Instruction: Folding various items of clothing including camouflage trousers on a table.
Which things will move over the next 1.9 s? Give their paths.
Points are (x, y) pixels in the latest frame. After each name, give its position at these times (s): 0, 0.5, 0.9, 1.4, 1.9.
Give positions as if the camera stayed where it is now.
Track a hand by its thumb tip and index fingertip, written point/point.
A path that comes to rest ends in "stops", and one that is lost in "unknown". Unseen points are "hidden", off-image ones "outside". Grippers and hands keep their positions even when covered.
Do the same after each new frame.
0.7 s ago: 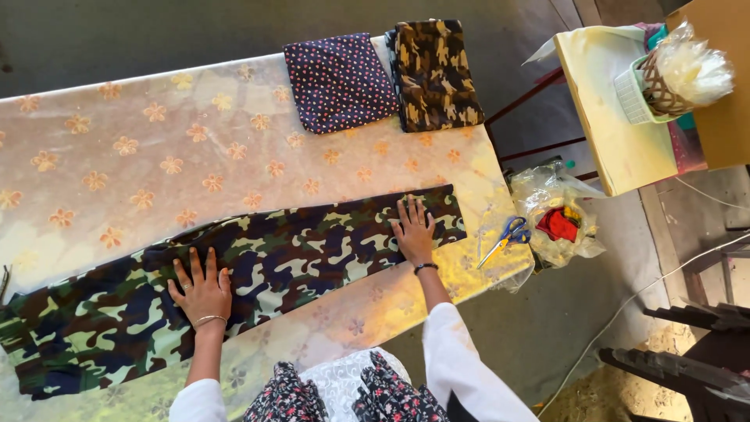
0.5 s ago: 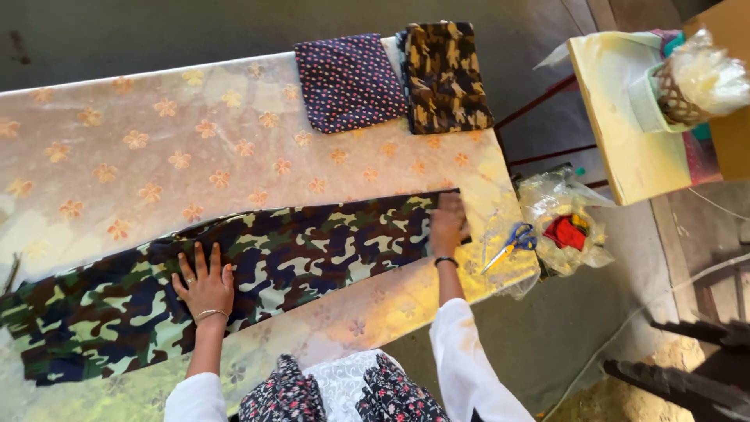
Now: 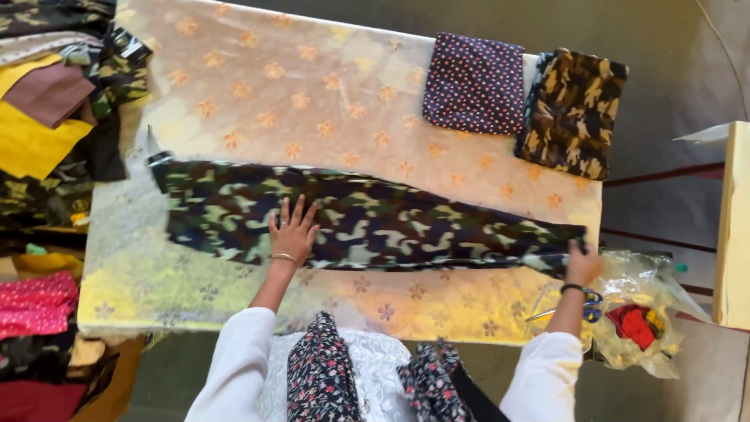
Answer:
left hand: (316, 226)/(314, 202) (325, 235)/(326, 209) (235, 212)/(210, 191) (227, 223)/(220, 222) (236, 183)/(220, 182)
right hand: (571, 237)/(582, 243) (357, 225)/(365, 202) (274, 248)/(265, 225) (241, 235)/(241, 206) (219, 258)/(220, 222)

